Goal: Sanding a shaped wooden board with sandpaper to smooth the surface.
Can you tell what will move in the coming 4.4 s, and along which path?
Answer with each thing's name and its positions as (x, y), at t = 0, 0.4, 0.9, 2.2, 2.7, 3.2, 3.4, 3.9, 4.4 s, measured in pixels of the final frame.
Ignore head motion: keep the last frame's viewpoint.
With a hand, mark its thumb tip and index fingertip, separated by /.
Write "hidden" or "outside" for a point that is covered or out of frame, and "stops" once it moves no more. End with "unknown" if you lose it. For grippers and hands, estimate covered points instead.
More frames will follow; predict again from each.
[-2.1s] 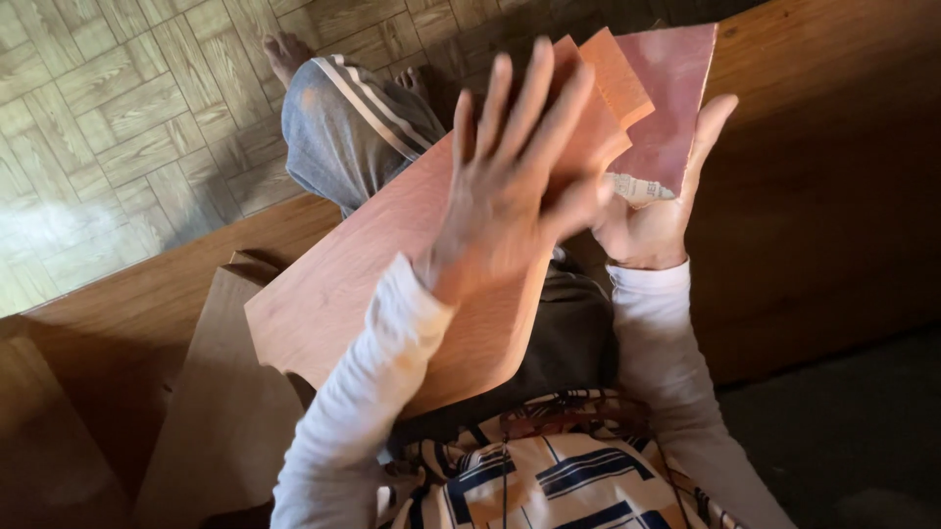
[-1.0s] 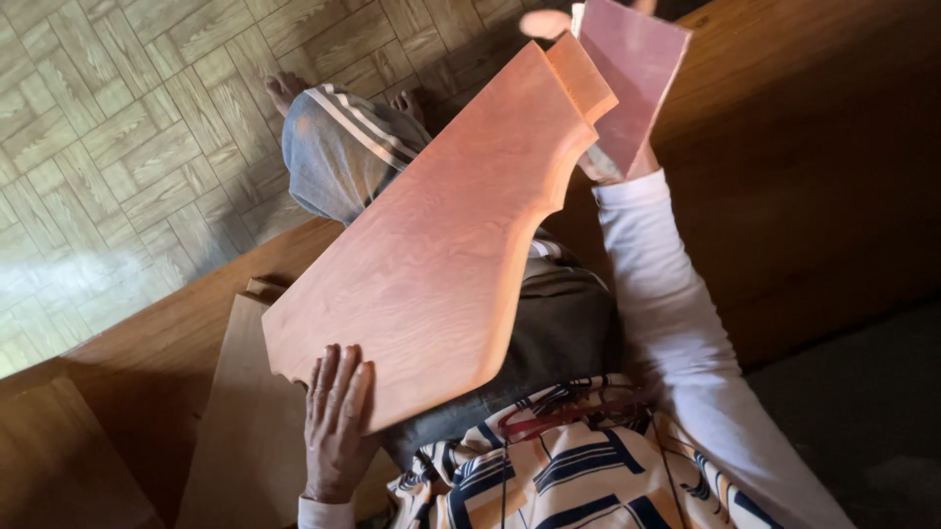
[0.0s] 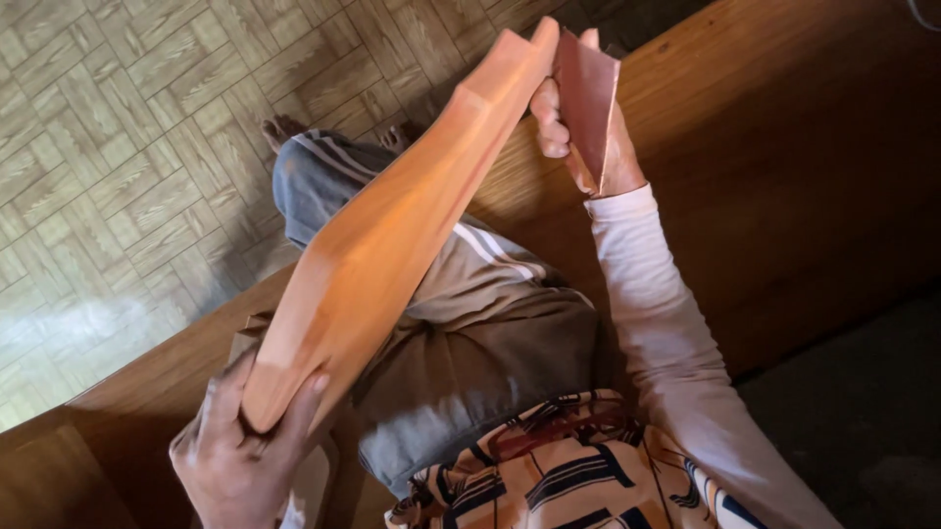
shaped reddish wooden board: (400, 232) (413, 233) (442, 243) (380, 295) (364, 317) (193, 378) (31, 440) outside outside
folded maroon sandpaper: (588, 110) (547, 216) (548, 199) (562, 230) (530, 243) (341, 279) (133, 311) outside outside
left hand: (318, 375)/(258, 355) (352, 354)/(289, 340) (380, 367)/(331, 348) (319, 398)/(286, 337) (303, 426)/(290, 342) (211, 462)/(102, 392) (125, 510)/outside outside outside
right hand: (595, 31)/(547, 79) (534, 185)/(542, 86) (546, 166)/(551, 100) (555, 157)/(539, 138) (510, 156)/(497, 151) (222, 202)/(272, 161) outside/(41, 212) outside outside

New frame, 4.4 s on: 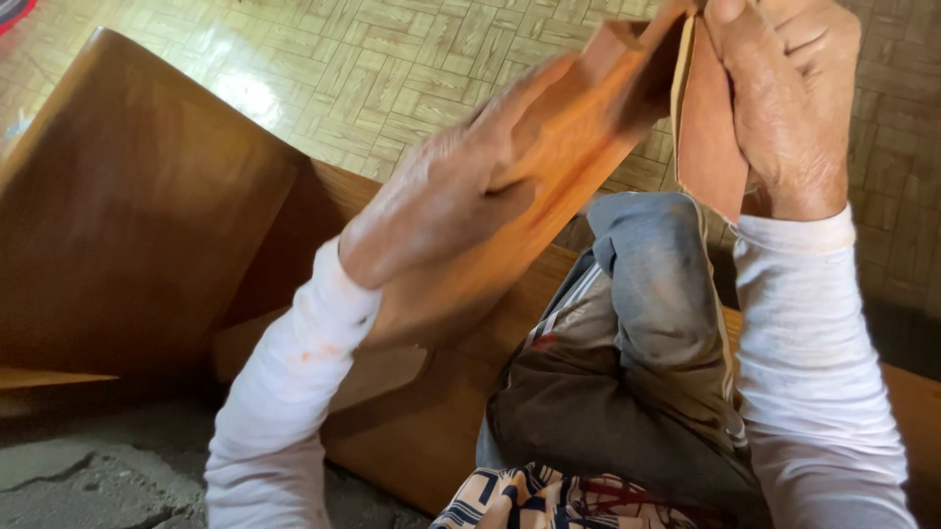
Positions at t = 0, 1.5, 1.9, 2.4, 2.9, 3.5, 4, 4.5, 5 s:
shaped reddish wooden board: (532, 198) (674, 305) (680, 319) (682, 320) (682, 325) (680, 327) (680, 326) (658, 333) (660, 325)
folded maroon sandpaper: (707, 121) (796, 324) (747, 338) (756, 346) (913, 323) (888, 302) outside (899, 293) (892, 276)
left hand: (524, 187)/(558, 69) (576, 354)/(545, 324) (591, 368)/(565, 337) (590, 372)/(565, 337) (590, 373)/(567, 337) (594, 376)/(570, 345) (589, 372)/(568, 338) (588, 386)/(571, 345) (592, 377)/(573, 341)
right hand: outside/(773, 88) (846, 302)/(829, 294) (779, 322)/(769, 317) (774, 363)/(756, 334) (868, 351)/(893, 328) (818, 307)/(873, 285) (892, 335)/(891, 314) (865, 317)/(879, 310) (868, 297)/(873, 290)

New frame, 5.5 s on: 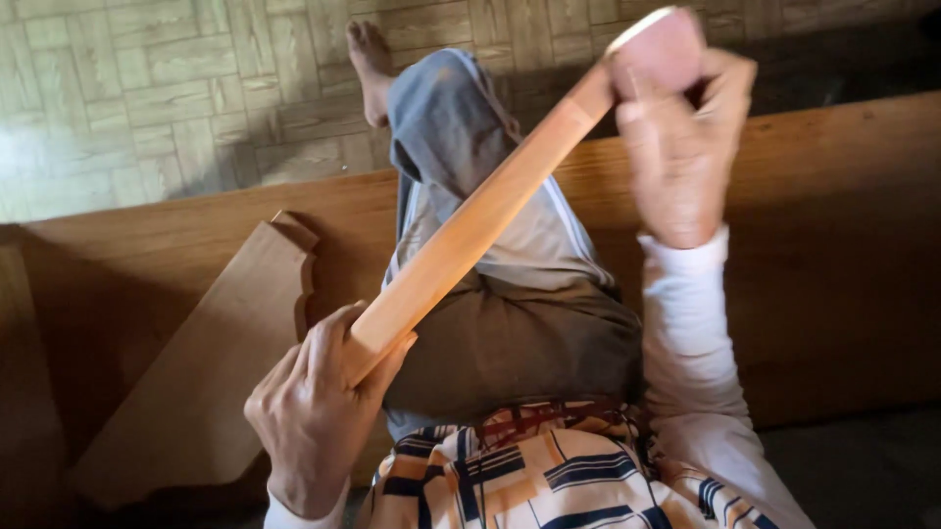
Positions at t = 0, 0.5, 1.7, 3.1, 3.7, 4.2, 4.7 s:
shaped reddish wooden board: (478, 228) (472, 227) (484, 208) (479, 212) (480, 215) (485, 226) (492, 224)
folded maroon sandpaper: (656, 54) (674, 70) (640, 115) (667, 111) (670, 111) (671, 117) (755, 83)
left hand: (405, 329)/(360, 313) (406, 330)/(362, 317) (410, 330)/(365, 322) (419, 338)/(370, 328) (417, 333)/(366, 322) (427, 329)/(381, 313) (429, 337)/(384, 315)
right hand: (640, 99)/(641, 112) (641, 119)/(644, 75) (632, 158)/(624, 138) (630, 164)/(638, 115) (647, 170)/(644, 125) (644, 165)/(636, 128) (701, 122)/(679, 117)

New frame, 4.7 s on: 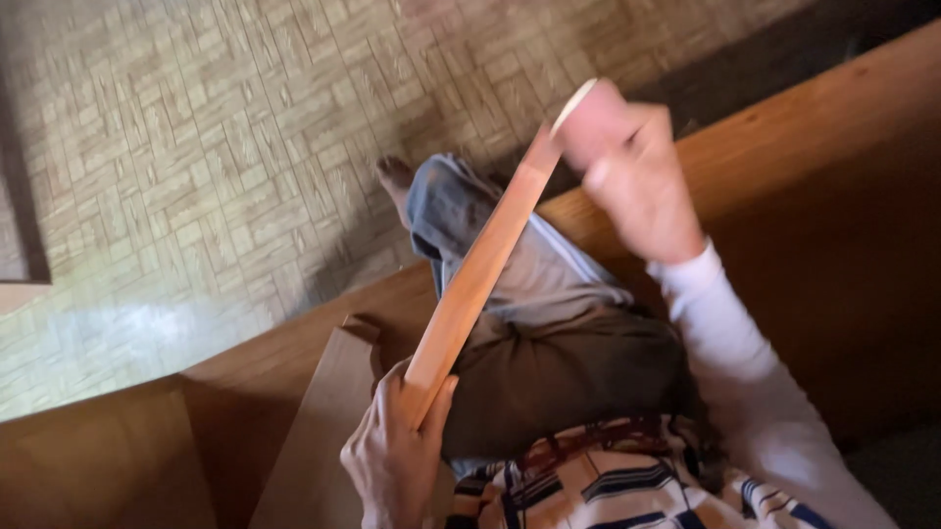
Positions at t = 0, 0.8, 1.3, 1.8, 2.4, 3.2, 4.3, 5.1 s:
folded maroon sandpaper: (593, 122) (564, 130) (565, 120) (563, 121) (559, 132) (574, 226) (577, 138) (575, 130)
left hand: (450, 380)/(409, 368) (453, 379)/(411, 368) (452, 376)/(412, 367) (447, 375)/(411, 367) (453, 377)/(414, 366) (422, 378)/(383, 370) (446, 382)/(407, 370) (447, 379)/(406, 368)
right hand: (563, 160)/(556, 160) (554, 175)/(544, 145) (554, 158)/(552, 131) (552, 157)/(555, 126) (552, 170)/(540, 144) (581, 274)/(594, 153) (573, 184)/(563, 148) (569, 174)/(558, 135)

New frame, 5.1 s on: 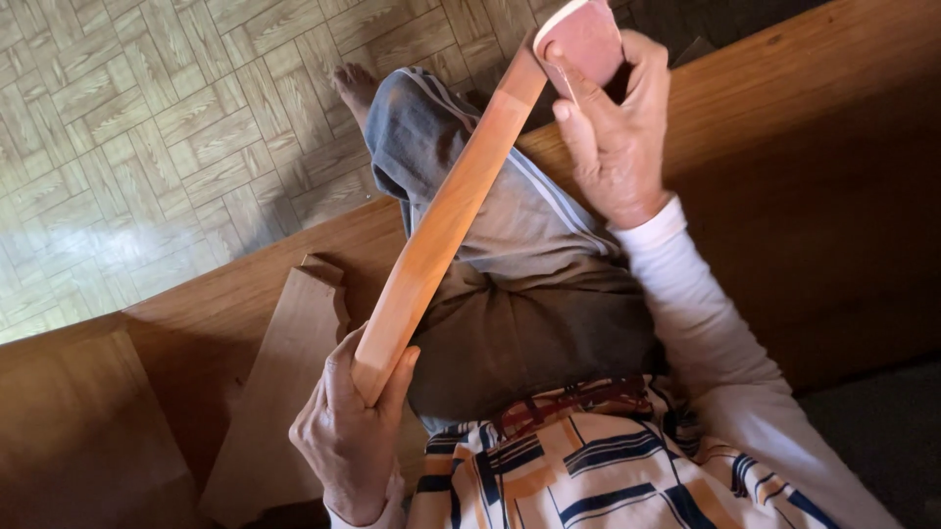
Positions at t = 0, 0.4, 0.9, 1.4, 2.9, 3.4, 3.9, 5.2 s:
folded maroon sandpaper: (579, 44) (578, 43) (605, 34) (566, 85) (566, 36) (574, 55) (568, 70) (578, 70)
right hand: (566, 106)/(556, 49) (572, 102)/(555, 52) (592, 90)/(583, 51) (561, 144)/(550, 95) (551, 108)/(544, 54) (559, 121)/(553, 65) (560, 128)/(546, 81) (562, 124)/(555, 73)

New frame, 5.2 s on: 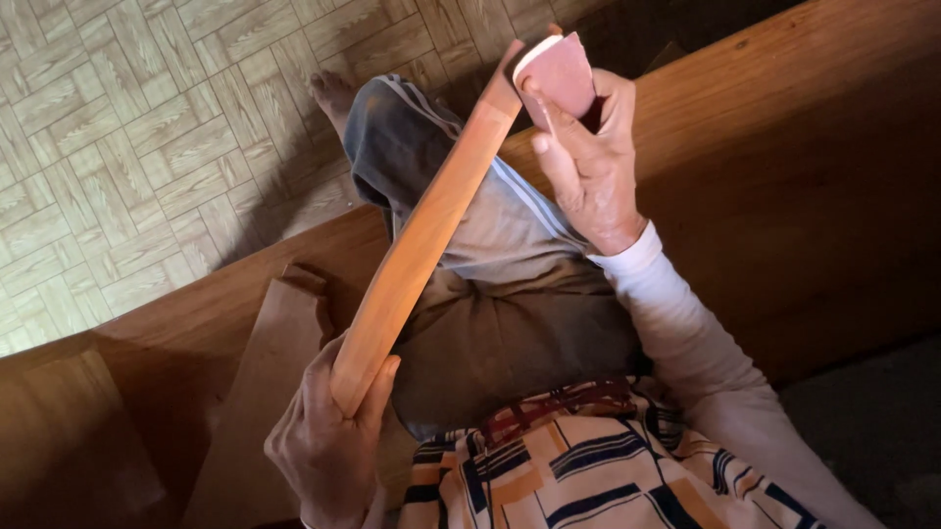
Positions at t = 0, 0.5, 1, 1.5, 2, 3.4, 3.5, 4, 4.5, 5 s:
folded maroon sandpaper: (554, 78) (545, 64) (529, 52) (482, 331) (489, 326) stops
right hand: (541, 131)/(533, 81) (541, 127)/(523, 96) (526, 121)/(505, 77) (508, 373)/(471, 342) (532, 221)/(521, 53) (537, 178)/(524, 86) (534, 188)/(524, 96) (530, 187)/(522, 91) (533, 235)/(506, 193) (538, 201)/(538, 129)

